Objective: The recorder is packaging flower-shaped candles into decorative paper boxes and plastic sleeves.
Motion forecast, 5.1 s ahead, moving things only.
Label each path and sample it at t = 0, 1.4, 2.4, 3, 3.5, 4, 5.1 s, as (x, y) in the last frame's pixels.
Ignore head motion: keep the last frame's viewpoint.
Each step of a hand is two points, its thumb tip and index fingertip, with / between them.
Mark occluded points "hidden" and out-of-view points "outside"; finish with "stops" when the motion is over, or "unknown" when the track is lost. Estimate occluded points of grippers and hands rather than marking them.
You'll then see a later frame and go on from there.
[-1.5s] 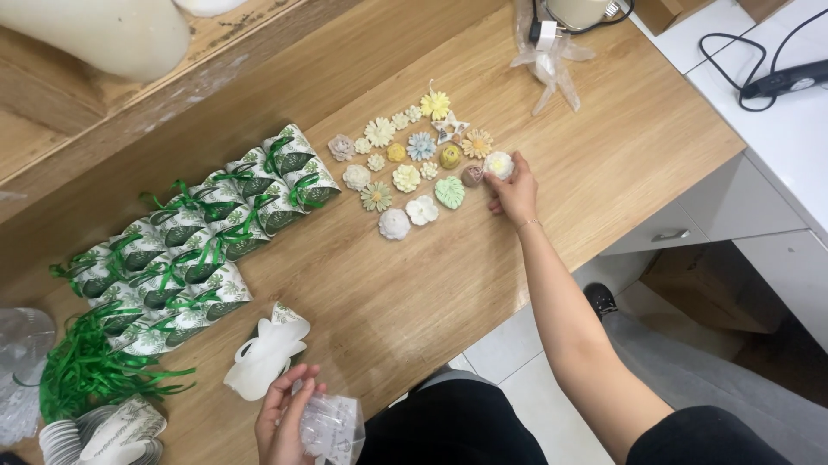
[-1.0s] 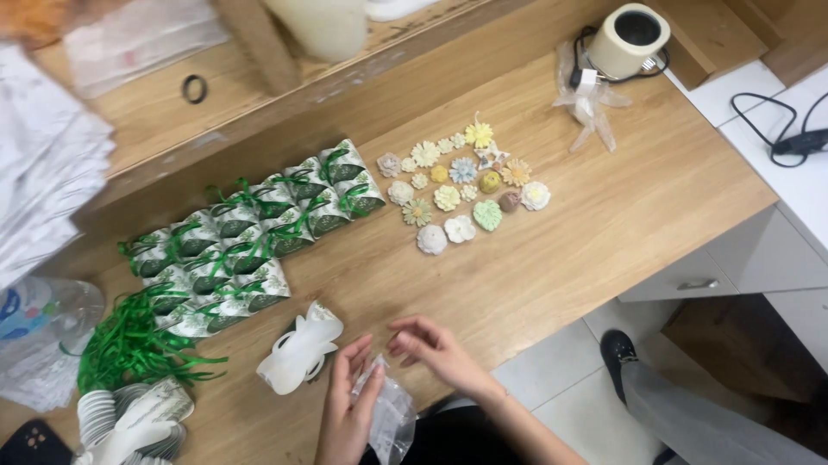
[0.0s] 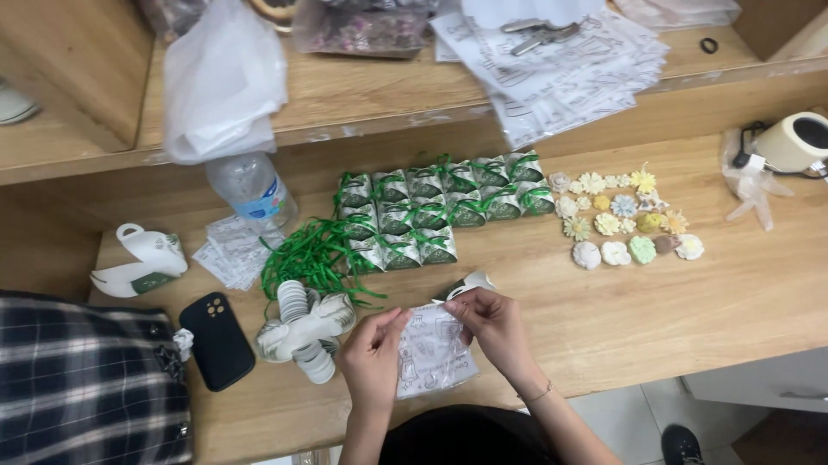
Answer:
printed clear plastic sleeve: (433, 349) (359, 354) (235, 261) (235, 259) (239, 262) (234, 262) (255, 255)
unfolded white and green paper box: (468, 288) (468, 288) (468, 288) (468, 288) (468, 288) (468, 288) (484, 307)
clear water bottle with blue label: (252, 194) (252, 194) (252, 194) (229, 224) (244, 233) (243, 235) (258, 192)
left hand: (404, 316)/(395, 311) (300, 326)/(294, 334) (185, 274)/(172, 267) (213, 263)/(215, 257) (223, 279)/(230, 258) (227, 293)/(221, 270) (295, 351)/(277, 330)
right hand: (452, 306)/(452, 309) (354, 358)/(350, 343) (276, 254)/(280, 242) (170, 224)/(183, 194) (243, 201)/(239, 178) (204, 225)/(214, 202) (474, 336)/(485, 310)

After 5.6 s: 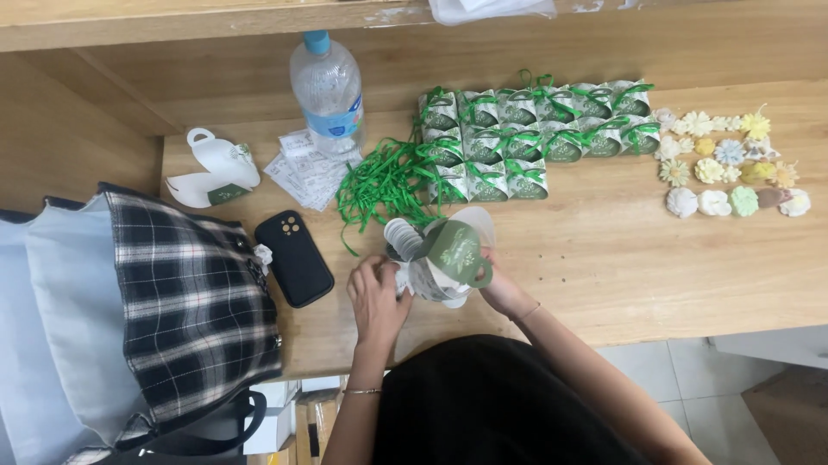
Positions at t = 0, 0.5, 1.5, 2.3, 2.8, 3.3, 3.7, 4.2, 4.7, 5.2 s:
unfolded white and green paper box: (453, 254) (435, 289) (431, 274) (401, 273) (385, 266) stops
green and white leaf-print gift box: (527, 181) (527, 181) (527, 181) (527, 181) (526, 185) (527, 223) (545, 256) (524, 250) (527, 266) (526, 276)
green ribbon: (525, 172) (525, 172) (525, 172) (525, 172) (521, 178) (522, 211) (538, 236) (514, 241) (516, 251) (513, 259)
left hand: (410, 290)/(391, 267) (411, 303)/(404, 258) (442, 304)/(411, 261) (369, 292)/(363, 269) (393, 277)/(381, 256) (531, 268)/(523, 243) (576, 233)/(572, 233) (574, 231)/(563, 233) (577, 238)/(573, 236) (563, 243)/(562, 242)
right hand: (463, 263)/(454, 257) (452, 296)/(444, 285) (446, 291)/(455, 302) (427, 318)/(422, 281) (546, 184)/(555, 157) (557, 225)/(562, 198) (602, 250)/(593, 222) (582, 246)/(573, 223) (578, 257)/(574, 235) (575, 264)/(576, 248)

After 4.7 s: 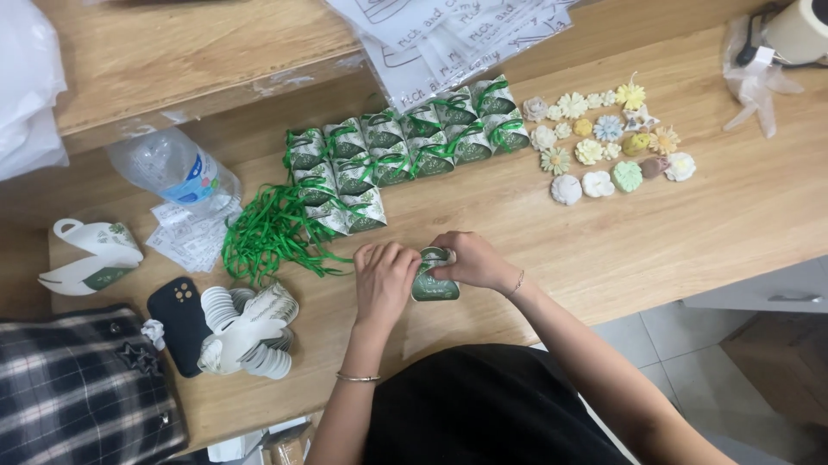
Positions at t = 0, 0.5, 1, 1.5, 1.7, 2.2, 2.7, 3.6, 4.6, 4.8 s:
green and white leaf-print gift box: (435, 275) (433, 284) (440, 258) (416, 264) (410, 264) (395, 273) (407, 274) (421, 261) (445, 263) (466, 244)
green ribbon: (422, 262) (418, 269) (303, 248) hidden hidden hidden hidden hidden hidden hidden
left hand: (420, 261)/(416, 259) (414, 266)/(411, 266) (282, 237)/(274, 232) (386, 255)/(379, 228) (414, 260)/(417, 239) (407, 272)/(386, 241) (409, 278)/(391, 248) (378, 270)/(381, 253) (427, 280)/(414, 274) (423, 275)/(413, 271)
right hand: (434, 275)/(430, 252) (433, 282)/(437, 264) (447, 268)/(438, 244) (445, 276)/(429, 239) (435, 278)/(426, 231) (417, 269)/(419, 245) (455, 239)/(450, 236) (454, 258)/(447, 245) (454, 264)/(452, 242) (477, 247)/(469, 231)

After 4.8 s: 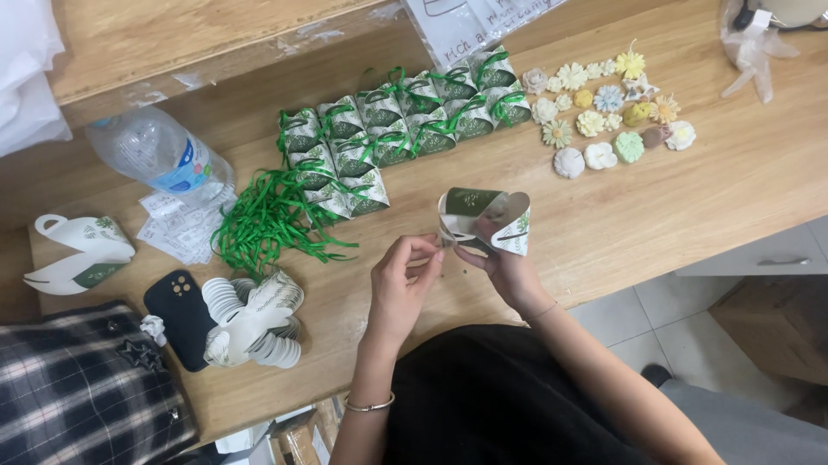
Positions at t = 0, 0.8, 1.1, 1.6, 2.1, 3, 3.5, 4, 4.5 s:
green and white leaf-print gift box: (483, 222) (444, 267) (434, 275) (443, 254) (273, 310) (236, 340) (226, 344) (233, 340) (236, 340)
printed clear plastic sleeve: hidden (436, 268) (391, 283) (317, 307) (287, 375) (261, 401) (253, 398) (246, 391) (269, 387)
round white candle with dried petals: hidden hidden hidden (315, 310) (286, 376) (259, 402) (252, 399) (245, 392) (268, 388)
left hand: (442, 255)/(431, 251) (426, 265)/(412, 225) (437, 297)/(419, 256) (332, 309)/(309, 306) (299, 381)/(279, 360) (270, 413)/(257, 390) (264, 407)/(251, 395) (259, 404)/(246, 383) (278, 399)/(266, 390)
right hand: (491, 225)/(481, 210) (465, 287)/(445, 267) (459, 306)/(434, 281) (452, 264)/(440, 252) (278, 317)/(268, 299) (267, 328)/(277, 309) (272, 327)/(289, 316) (276, 332)/(296, 315) (267, 328)/(278, 314)

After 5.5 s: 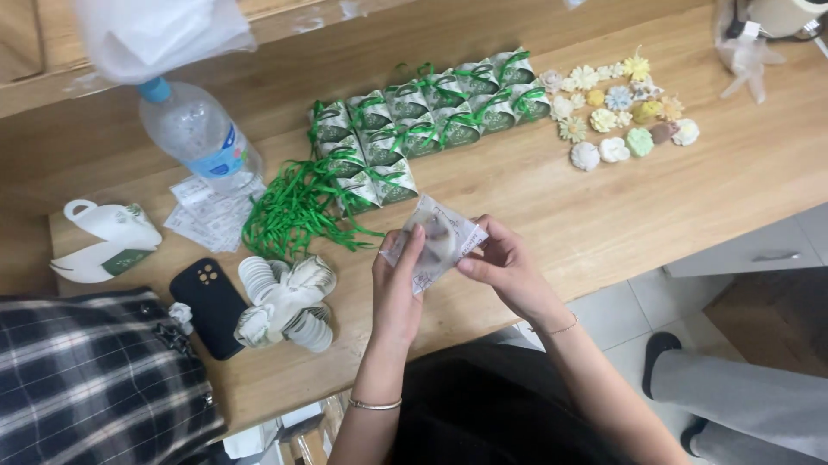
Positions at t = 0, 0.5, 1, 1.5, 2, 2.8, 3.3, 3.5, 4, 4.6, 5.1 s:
printed clear plastic sleeve: (433, 242) (529, 195) (546, 174) (534, 166) (538, 180) (500, 155) (549, 198) (542, 215) (521, 236) (531, 213) (456, 225)
round white candle with dried petals: (433, 240) (496, 204) (499, 197) (487, 194) (499, 207) (464, 187) (498, 239) (491, 249) (486, 259) (506, 230) (534, 183)
left hand: (418, 233)/(421, 231) (462, 216)/(439, 205) (469, 188)/(486, 179) (490, 197)/(478, 171) (507, 209)/(491, 179) (456, 193)/(443, 174) (511, 234)/(510, 235) (503, 233)/(489, 246) (495, 233)/(495, 215) (475, 225)/(484, 218) (399, 239)/(404, 232)
right hand: (461, 262)/(461, 245) (539, 204)/(544, 196) (543, 239)/(536, 233) (509, 210)/(504, 199) (510, 198)/(502, 206) (543, 202)/(542, 184) (553, 187)/(527, 201) (530, 229)/(511, 218) (521, 244)/(510, 245) (529, 221)/(516, 219) (559, 171)/(535, 157)

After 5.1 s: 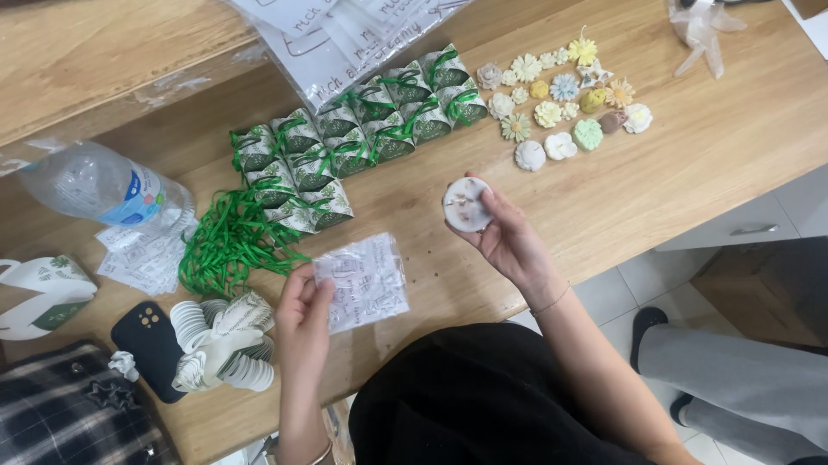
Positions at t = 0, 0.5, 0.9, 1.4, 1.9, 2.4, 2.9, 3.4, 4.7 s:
printed clear plastic sleeve: (361, 282) (414, 292) stops
round white candle with dried petals: (467, 205) (449, 215) (439, 221) (436, 222) (433, 233) (443, 200) (437, 199) (436, 211) (497, 241)
left hand: (325, 281)/(331, 271) (434, 236)/(426, 200) (427, 233)/(425, 212) (427, 227)/(403, 223) (413, 221)/(402, 223) (429, 231)/(391, 179) (443, 233)/(405, 174) (438, 233)/(412, 194) (481, 268)/(469, 248)
right hand: (491, 192)/(468, 175) (473, 204)/(450, 179) (463, 211)/(444, 188) (456, 217)/(439, 192) (463, 216)/(434, 209) (472, 183)/(426, 174) (474, 187)/(430, 177) (473, 207)/(442, 195) (526, 249)/(512, 240)

